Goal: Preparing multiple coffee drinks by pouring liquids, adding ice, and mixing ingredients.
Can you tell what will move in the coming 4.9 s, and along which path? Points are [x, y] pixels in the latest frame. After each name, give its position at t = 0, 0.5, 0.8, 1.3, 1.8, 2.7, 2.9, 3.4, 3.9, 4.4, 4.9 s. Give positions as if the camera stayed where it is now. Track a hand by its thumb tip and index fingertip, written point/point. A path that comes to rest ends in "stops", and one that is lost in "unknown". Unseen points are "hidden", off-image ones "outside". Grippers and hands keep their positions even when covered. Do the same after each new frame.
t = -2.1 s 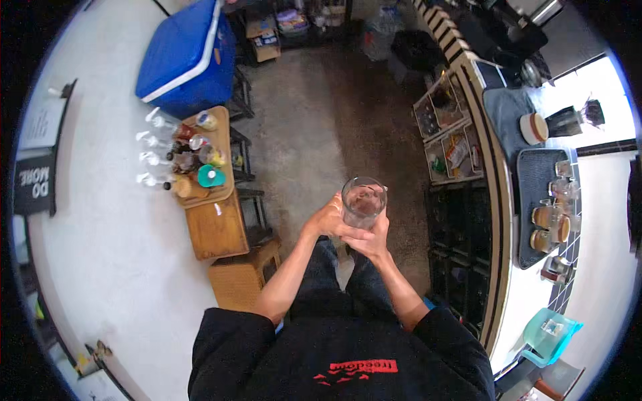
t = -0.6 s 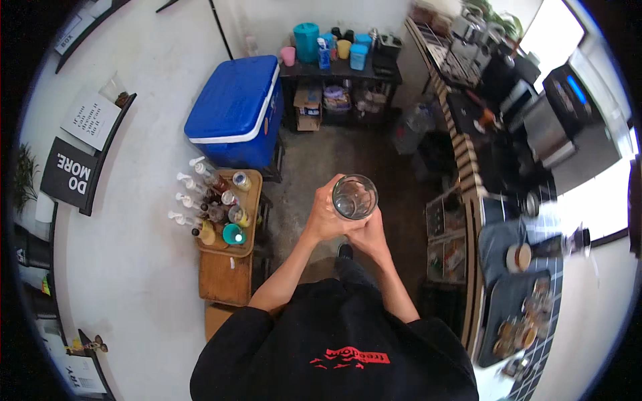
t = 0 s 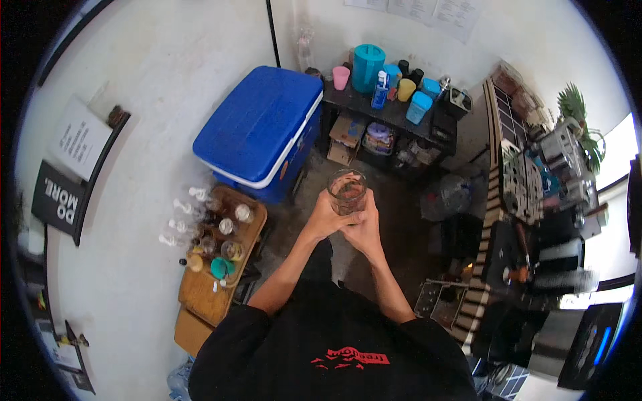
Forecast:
clear drinking glass: [348, 191] [371, 98] [360, 93] [352, 92] stops
blue cooler lid: [259, 122] [259, 122] [259, 122] [259, 122] [258, 125] [217, 87] [208, 84] [200, 86] stops
metal ice scoop: hidden hidden hidden hidden hidden [261, 119] [261, 119] [261, 119] [261, 119] [261, 137] [261, 135]
left hand: [367, 215]/[356, 177] [348, 104]/[350, 110] [332, 109]/[327, 122] [307, 132]/[306, 142] [295, 141]/[296, 147] [229, 64]/[220, 74] [220, 55]/[207, 66] [214, 60]/[189, 64] [228, 96]/[211, 96] [270, 149]/[267, 150] [257, 157]/[255, 156]
right hand: [335, 214]/[351, 188] [356, 122]/[367, 113] [349, 114]/[358, 106] [343, 109]/[352, 101] [341, 107]/[352, 98] [314, 103]/[313, 106] [315, 102]/[315, 106] [324, 105]/[325, 109] [300, 114]/[301, 118] [271, 138]/[268, 132] [276, 134]/[271, 129]

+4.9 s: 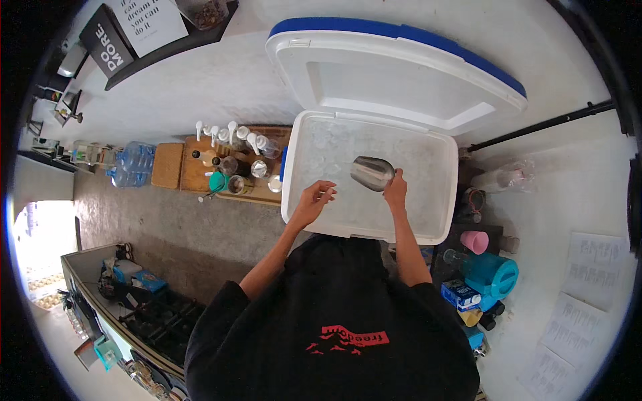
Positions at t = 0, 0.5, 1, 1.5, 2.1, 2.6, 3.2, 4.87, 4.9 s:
metal ice scoop: [372, 173] [406, 177] [354, 173] [350, 170] [346, 180] [346, 188] [332, 189] [397, 191] [397, 191]
left hand: [331, 191]/[334, 186] [322, 189]/[323, 181] [312, 189]/[312, 179] [303, 179]/[302, 169] [298, 176]/[296, 165] [296, 180]/[295, 170] [298, 188]/[297, 178] [393, 230]/[396, 220] [398, 230]/[400, 221]
right hand: [388, 181]/[394, 171] [419, 180]/[428, 171] [367, 181]/[379, 170] [363, 176]/[371, 164] [357, 185]/[366, 174] [356, 192]/[366, 179] [345, 192]/[354, 177] [432, 219]/[441, 209] [443, 226]/[453, 215]

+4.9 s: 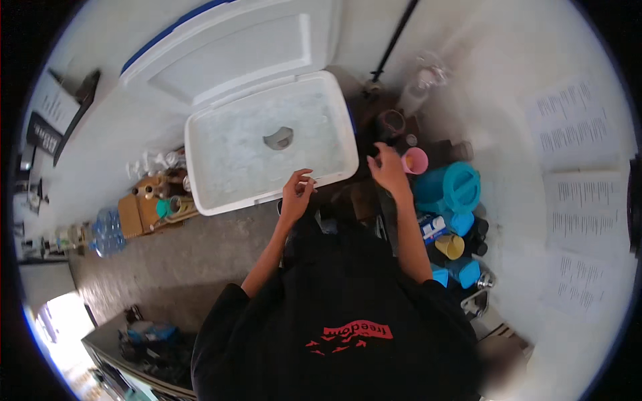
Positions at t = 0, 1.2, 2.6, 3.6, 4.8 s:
clear drinking glass: hidden [342, 194] [239, 207] [240, 211] [240, 220]
metal ice scoop: [279, 138] [279, 138] [293, 137] [301, 115] [252, 122]
left hand: [312, 180]/[312, 170] [353, 215]/[345, 177] [255, 206]/[239, 198] [255, 204]/[239, 200] [255, 212]/[236, 211]
right hand: [366, 159]/[372, 144] [345, 207]/[338, 176] [304, 134]/[308, 142] [318, 117]/[322, 109] [273, 118]/[272, 120]

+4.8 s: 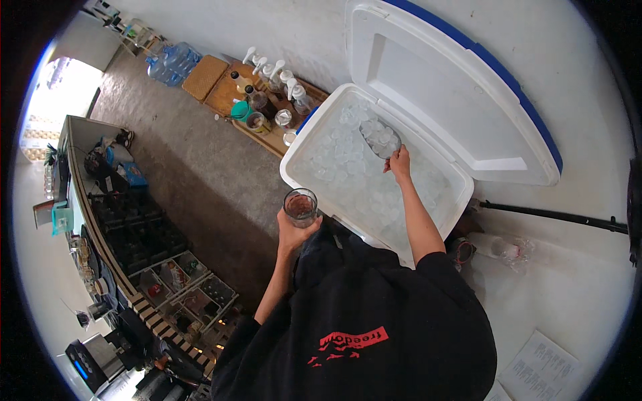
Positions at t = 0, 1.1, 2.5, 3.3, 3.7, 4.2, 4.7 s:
clear drinking glass: [300, 208] [363, 171] [372, 154] [316, 188] [294, 214] [256, 191] [176, 192]
metal ice scoop: [380, 138] [423, 183] [450, 196] [392, 178] [394, 174] [381, 187] [381, 187]
left hand: [320, 218]/[305, 199] [364, 187]/[363, 163] [379, 181]/[378, 148] [292, 202]/[346, 168] [263, 228]/[322, 191] [267, 205]/[281, 154] [191, 199]/[167, 187]
right hand: [395, 150]/[392, 150] [452, 182]/[447, 189] [472, 201]/[463, 206] [407, 178]/[403, 181] [408, 176]/[407, 176] [415, 139]/[423, 130] [240, 199]/[221, 169]

